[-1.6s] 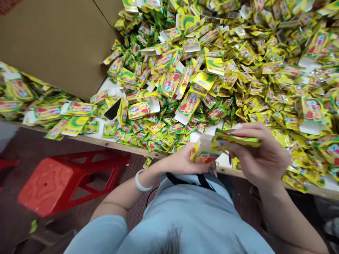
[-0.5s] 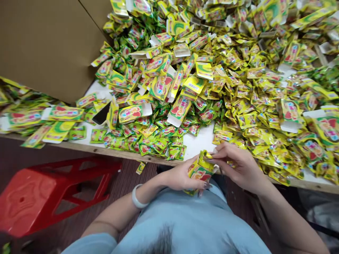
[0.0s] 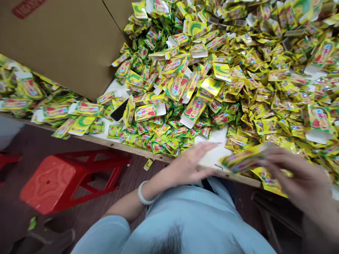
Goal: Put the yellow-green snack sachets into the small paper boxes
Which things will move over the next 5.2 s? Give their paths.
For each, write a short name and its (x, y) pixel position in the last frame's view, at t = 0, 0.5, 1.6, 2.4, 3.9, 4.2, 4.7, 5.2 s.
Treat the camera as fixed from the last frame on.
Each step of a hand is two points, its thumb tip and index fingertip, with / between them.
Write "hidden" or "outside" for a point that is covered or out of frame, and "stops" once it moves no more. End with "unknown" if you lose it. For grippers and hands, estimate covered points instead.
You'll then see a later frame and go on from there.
yellow-green paper box: (206, 97) (206, 97) hidden (208, 143) hidden hidden hidden hidden
bunch of yellow-green sachets: hidden hidden (222, 141) (218, 164) hidden hidden hidden hidden
yellow-green paper box: (211, 87) (211, 87) hidden (201, 108) stops
bunch of yellow-green sachets: hidden hidden hidden hidden hidden (238, 142) (209, 162) (227, 149)

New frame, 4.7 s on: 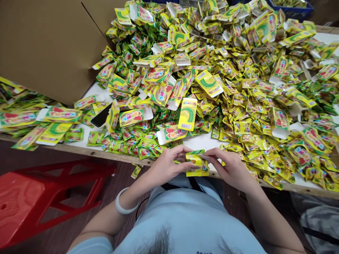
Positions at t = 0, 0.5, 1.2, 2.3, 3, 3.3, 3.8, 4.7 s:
yellow-green paper box: (188, 114) (189, 112) (202, 134) hidden (201, 170) (201, 174) (291, 111) outside
bunch of yellow-green sachets: (197, 163) (213, 150) (205, 161) (214, 157) (209, 167) hidden hidden hidden
left hand: (194, 158)/(194, 157) (198, 118)/(184, 112) (207, 134)/(207, 126) unknown
right hand: (207, 159)/(203, 161) (212, 154)/(207, 150) (207, 163)/(203, 159) (219, 159)/(209, 159) (218, 173)/(213, 171) (210, 185)/(202, 185) (231, 154)/(232, 146) (208, 157)/(207, 158)

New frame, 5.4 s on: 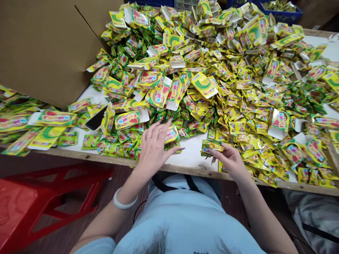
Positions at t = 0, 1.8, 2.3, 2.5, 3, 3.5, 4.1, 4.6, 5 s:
yellow-green paper box: (167, 135) (204, 166) (306, 101) (303, 101) hidden hidden hidden hidden hidden
yellow-green paper box: (159, 95) (159, 95) (159, 95) (159, 95) (159, 95) (158, 93) (156, 85) (196, 156) (196, 159)
bunch of yellow-green sachets: hidden hidden hidden hidden (194, 136) (212, 144) (213, 146) (225, 137) (208, 154)
left hand: (180, 147)/(174, 125) (215, 185)/(215, 152) (179, 133)/(183, 129) (186, 130)/(184, 130) (197, 142)/(195, 137) (173, 105)/(166, 95) (163, 101)/(150, 80) (208, 174)/(204, 164) (206, 171)/(203, 163)
right hand: (209, 152)/(210, 152) (213, 176)/(205, 178) (233, 129)/(238, 122) unknown

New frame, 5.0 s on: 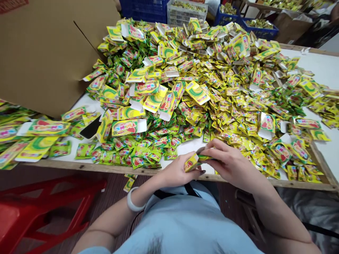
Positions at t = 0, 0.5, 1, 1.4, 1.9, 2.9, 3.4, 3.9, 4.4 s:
yellow-green paper box: (193, 163) (196, 169) (272, 101) hidden hidden hidden hidden hidden hidden
yellow-green paper box: (129, 128) (129, 128) (129, 128) (129, 128) (129, 128) (129, 128) (131, 127) (178, 150) (189, 160)
bunch of yellow-green sachets: hidden hidden hidden (209, 149) (198, 153) (195, 153) (206, 149) (220, 140) (200, 161)
left hand: (203, 174)/(200, 167) (205, 185)/(203, 151) (183, 146)/(183, 134) (186, 141)/(188, 142) (197, 151)/(195, 154) (196, 159)/(189, 157) (133, 133)/(132, 121) (191, 158)/(186, 141) (201, 174)/(197, 148)
right hand: (208, 159)/(198, 159) (205, 174)/(200, 179) (226, 151)/(226, 141) (216, 150)/(218, 153) (203, 152)/(207, 157) (196, 162)/(192, 151) (208, 154)/(206, 154) (212, 149)/(212, 145) (206, 164)/(196, 163)

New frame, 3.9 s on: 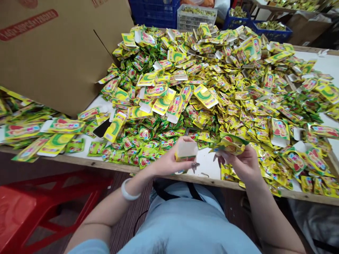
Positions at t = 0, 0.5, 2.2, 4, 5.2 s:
yellow-green paper box: (186, 152) (196, 163) (270, 122) (256, 120) (256, 120)
bunch of yellow-green sachets: (229, 145) (206, 164) hidden hidden hidden
yellow-green paper box: (175, 108) (175, 108) (175, 108) (178, 105) (196, 151)
bunch of yellow-green sachets: hidden hidden (206, 137) (222, 152) (233, 149)
left hand: (198, 161)/(193, 144) (208, 178)/(204, 151) (183, 145)/(186, 136) (178, 116)/(181, 100) (208, 158)/(205, 154)
right hand: (220, 153)/(219, 149) (212, 168)/(203, 166) (206, 141)/(205, 132) (223, 153)/(221, 154) (228, 155)/(234, 149)

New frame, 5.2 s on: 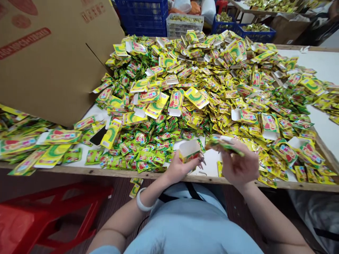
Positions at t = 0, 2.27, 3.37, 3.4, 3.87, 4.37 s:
yellow-green paper box: (176, 102) (176, 102) (176, 102) (175, 102) (194, 124) (189, 148)
bunch of yellow-green sachets: hidden hidden (209, 147) (209, 147) (192, 152) (199, 168)
left hand: (201, 157)/(199, 153) (173, 157)/(178, 147) unknown
right hand: (220, 152)/(224, 146) (205, 149)/(200, 141) (206, 150)/(208, 153) (207, 150)/(209, 153) (195, 153)/(190, 149) (201, 170)/(196, 171)

